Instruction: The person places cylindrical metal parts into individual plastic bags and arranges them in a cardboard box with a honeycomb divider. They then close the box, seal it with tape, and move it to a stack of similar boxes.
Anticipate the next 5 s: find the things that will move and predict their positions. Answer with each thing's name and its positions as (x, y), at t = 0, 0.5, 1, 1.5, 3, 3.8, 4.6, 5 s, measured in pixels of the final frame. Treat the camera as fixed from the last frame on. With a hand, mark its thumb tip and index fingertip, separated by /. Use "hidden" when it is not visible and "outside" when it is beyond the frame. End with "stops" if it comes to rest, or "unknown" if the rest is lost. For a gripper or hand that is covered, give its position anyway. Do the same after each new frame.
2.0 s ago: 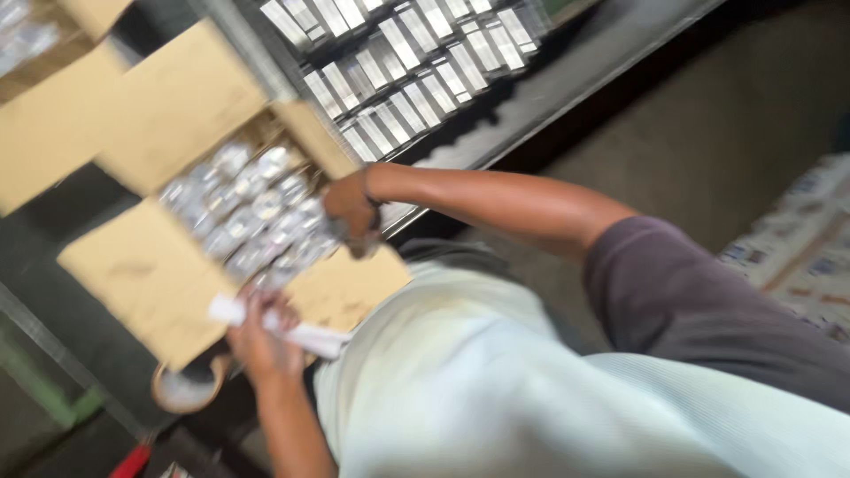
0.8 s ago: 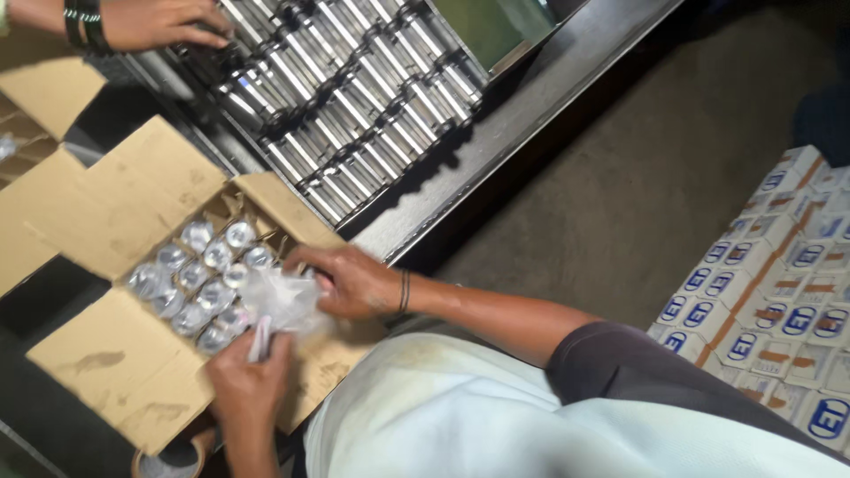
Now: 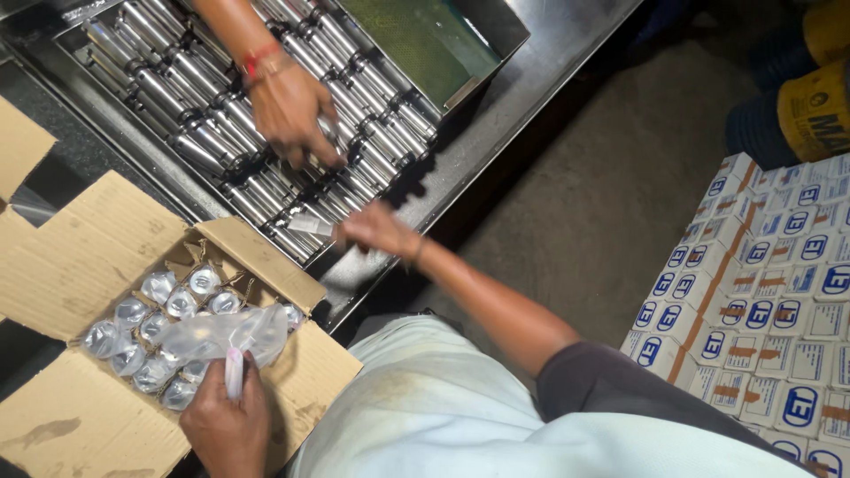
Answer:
bundle of pink-striped plastic bags: (234, 374) (272, 391) (221, 456) (235, 446) (292, 405) (247, 372) (279, 398) (253, 405)
cylindrical metal part: (316, 226) (247, 371) (240, 332) stops
cylindrical metal part: hidden hidden hidden hidden hidden (361, 186) (300, 342) (260, 277)
clear plastic bag: (228, 335) (216, 389) (238, 335) (244, 330) stops
clear plastic bag: hidden hidden hidden hidden (278, 344) (251, 327) (298, 356) (262, 279)
left hand: (246, 358)/(238, 369) (272, 381)/(265, 379) (192, 421)/(202, 421) (198, 415)/(211, 416) (286, 350)/(289, 355) (244, 380)/(229, 363) (262, 360)/(269, 350) (230, 380)/(243, 373)
right hand: (335, 229)/(337, 245) (276, 348)/(258, 338) (289, 322)/(282, 316) (285, 315)/(271, 293) (298, 364)/(272, 338) (366, 203)/(384, 195) (307, 344)/(290, 339) (272, 302)/(249, 284)

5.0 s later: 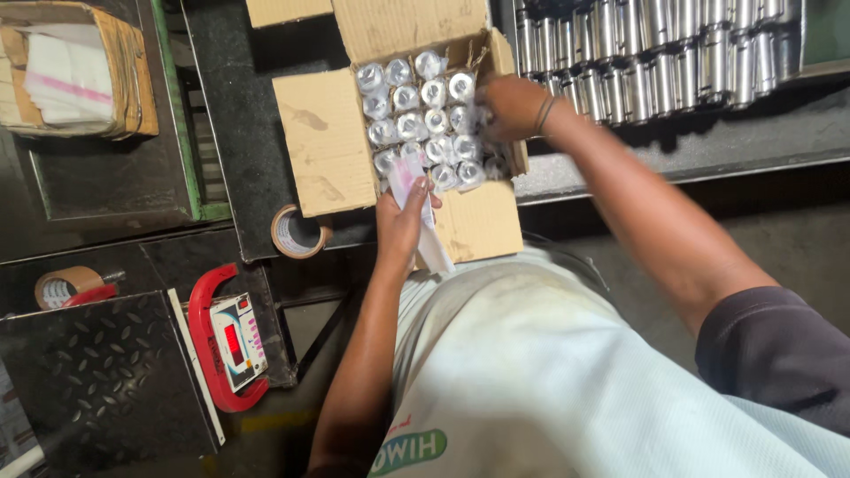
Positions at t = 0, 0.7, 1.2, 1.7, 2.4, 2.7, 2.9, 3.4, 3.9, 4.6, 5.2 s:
bundle of pink-striped plastic bags: (421, 212) (437, 200) (429, 209) (410, 181) (443, 200) (408, 232) (404, 234) (426, 205) hidden hidden hidden
cylindrical metal part: hidden hidden hidden (573, 94) (474, 166) (473, 88) (441, 62) (449, 54) stops
cylindrical metal part: hidden hidden hidden hidden hidden hidden hidden hidden hidden (620, 97) (501, 171)
clear plastic bag: hidden hidden (508, 179) (448, 167) (456, 179) (454, 83) (438, 62) (449, 54) stops
clear plastic bag: hidden hidden hidden hidden hidden hidden hidden hidden (444, 173) (443, 168) (455, 150)
left hand: (422, 180)/(429, 183) (425, 176)/(431, 154) (456, 172)/(460, 160) (445, 167)/(431, 178) (453, 168)/(455, 164) (392, 175)/(403, 186) (391, 181)/(398, 189) (410, 162)/(420, 155) (441, 170)/(440, 181) (423, 168)/(411, 191) (445, 158)/(440, 173)
right hand: (482, 147)/(476, 118) (503, 135)/(503, 144) (514, 159)/(512, 167) (532, 114)/(566, 79) (488, 189)/(478, 171) (469, 97)/(475, 75) (439, 64)/(445, 64) (432, 62)/(454, 43) (460, 187)/(470, 158) (591, 127)/(628, 95) (556, 138)/(524, 171)

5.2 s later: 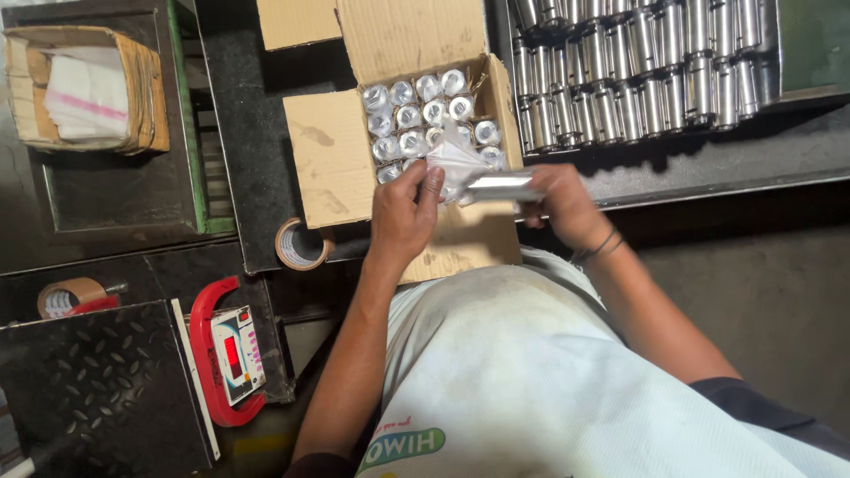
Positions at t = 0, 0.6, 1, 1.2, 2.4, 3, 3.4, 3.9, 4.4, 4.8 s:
bundle of pink-striped plastic bags: hidden hidden hidden hidden (89, 89) (106, 87) (80, 75) outside (312, 207) (459, 259)
cylindrical metal part: (498, 187) (489, 101) (483, 88) (485, 107) stops
clear plastic bag: (454, 166) (471, 89) (483, 88) (485, 107) stops
left hand: (445, 174)/(440, 189) (402, 195)/(416, 210) (396, 204)/(407, 218) (404, 204)/(397, 202) (76, 94)/(76, 109) (94, 76)/(96, 112) (50, 48)/(67, 82) outside (314, 191)/(319, 152) (403, 287)/(416, 204)
right hand: (550, 156)/(520, 188) (488, 118)/(494, 97) (488, 103)/(485, 89) (474, 89)/(479, 74) (510, 125)/(531, 103) (518, 125)/(534, 99) (521, 131)/(539, 100) (510, 124)/(529, 97) (377, 183)/(352, 120) (502, 242)/(477, 200)

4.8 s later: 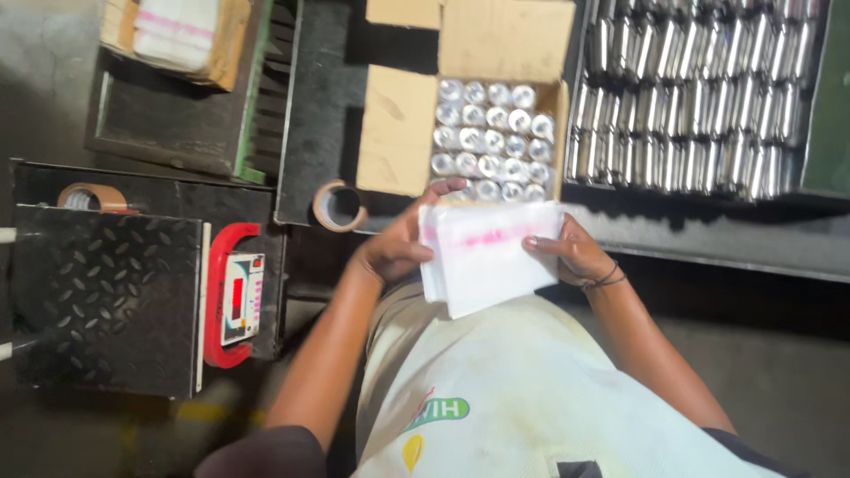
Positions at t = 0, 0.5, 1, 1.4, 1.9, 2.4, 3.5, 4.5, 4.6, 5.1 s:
bundle of pink-striped plastic bags: (489, 252) (537, 295) (527, 276) (507, 270) (489, 260) (512, 241) (491, 179) (493, 181) (500, 182) (504, 201)
cylindrical metal part: hidden hidden hidden hidden hidden hidden hidden (639, 162) (633, 164) (548, 202)
clear plastic bag: hidden hidden hidden hidden hidden hidden hidden (512, 195) (518, 193) (528, 202)
left hand: (442, 256)/(467, 189) (494, 291)/(500, 257) (500, 270)/(488, 230) (454, 254)/(468, 223) (451, 258)/(473, 217) (452, 220)/(469, 196) (515, 168)/(523, 160) (510, 186)/(497, 187) (516, 185)/(504, 188) (533, 214)/(540, 209)
right hand: (528, 251)/(512, 208) (572, 292)/(560, 269) (552, 286)/(545, 250) (560, 277)/(542, 240) (529, 274)/(523, 230) (541, 265)/(536, 262) (517, 190)/(525, 181) (604, 180)/(638, 176) (616, 176)/(641, 187) (556, 212)/(549, 190)

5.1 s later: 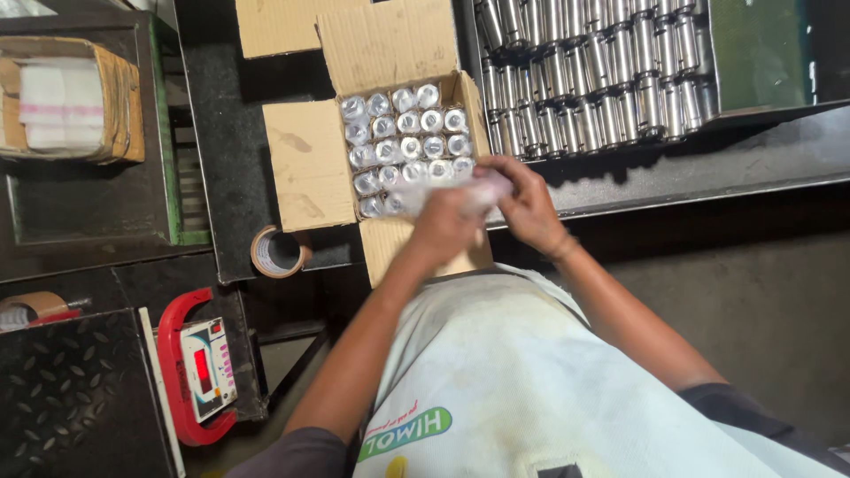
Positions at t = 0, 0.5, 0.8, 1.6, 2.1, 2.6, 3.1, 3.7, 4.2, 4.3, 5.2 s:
white cardboard box with divider: (408, 149) (408, 149) (408, 149) (382, 217) (377, 219) (378, 217) (411, 204) stops
brown packing tape roll: (280, 251) (280, 251) (280, 251) (280, 251) (280, 251) (280, 251) (280, 251) (404, 186) (413, 194) stops
bundle of pink-striped plastic bags: (438, 202) (350, 245) (351, 268) (284, 241) (342, 242) (347, 226) (373, 254) (380, 249) (392, 248) stops
cylindrical metal part: (483, 190) (482, 62) (456, 91) (456, 91) hidden hidden hidden hidden hidden hidden hidden
clear plastic bag: (467, 194) (471, 49) (456, 91) (456, 91) hidden hidden hidden hidden hidden hidden hidden
left hand: (471, 207)/(476, 200) (367, 216)/(373, 223) (367, 269)/(352, 254) (336, 228)/(261, 196) (363, 216)/(346, 193) (376, 205)/(363, 172) (419, 238)/(415, 217) (423, 235)/(395, 207) (418, 246)/(405, 207) stops
right hand: (492, 199)/(481, 178) (489, 93)/(499, 79) (537, 153)/(510, 167) (429, 155)/(453, 105) (398, 290)/(403, 227) (414, 248)/(430, 189) (334, 241)/(339, 225) (414, 210)/(414, 203) (437, 219)/(442, 194) (432, 220)/(433, 203) (437, 215)/(434, 212)

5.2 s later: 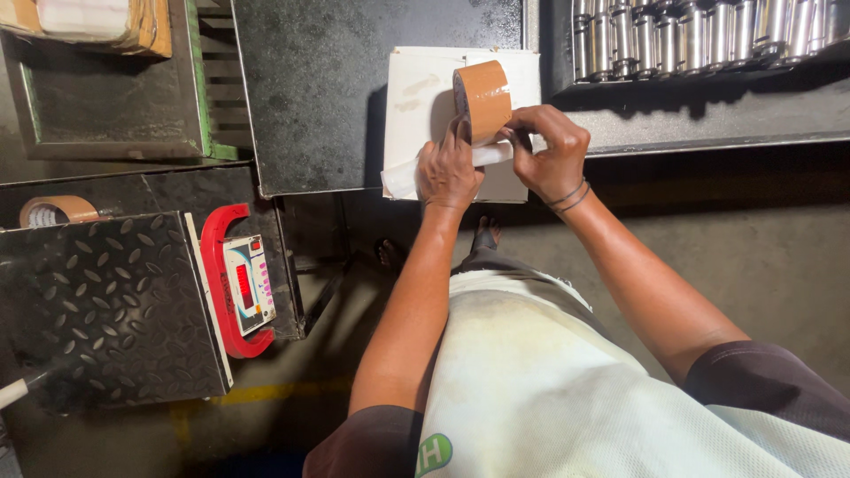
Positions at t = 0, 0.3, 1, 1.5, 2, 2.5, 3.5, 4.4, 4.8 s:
white cardboard box with divider: (461, 123) (462, 124) (461, 123) (462, 124) (459, 132) (460, 135) (464, 112) (461, 119) (478, 126)
brown packing tape roll: (482, 101) (483, 102) (481, 99) (482, 96) (477, 12) (435, 56) (466, 218) (300, 146) (300, 146)
bundle of pink-striped plastic bags: (445, 167) (445, 167) (445, 166) (440, 169) (439, 174) (437, 170) (434, 237) (407, 231) (421, 228)
left hand: (470, 165)/(464, 119) (467, 165)/(464, 121) (464, 158)/(461, 121) (480, 156)/(461, 116) (491, 149)/(445, 134) (485, 162)/(446, 149) (453, 219)/(444, 214) (405, 192)/(415, 200) (428, 230)/(436, 241)
right hand: (513, 127)/(512, 120) (513, 118)/(517, 113) (510, 125)/(512, 122) (494, 158)/(498, 145) (448, 33)/(449, 26) (383, 67)/(407, 79) (449, 205)/(449, 212) (414, 112)/(410, 102) (487, 10)/(470, 33)

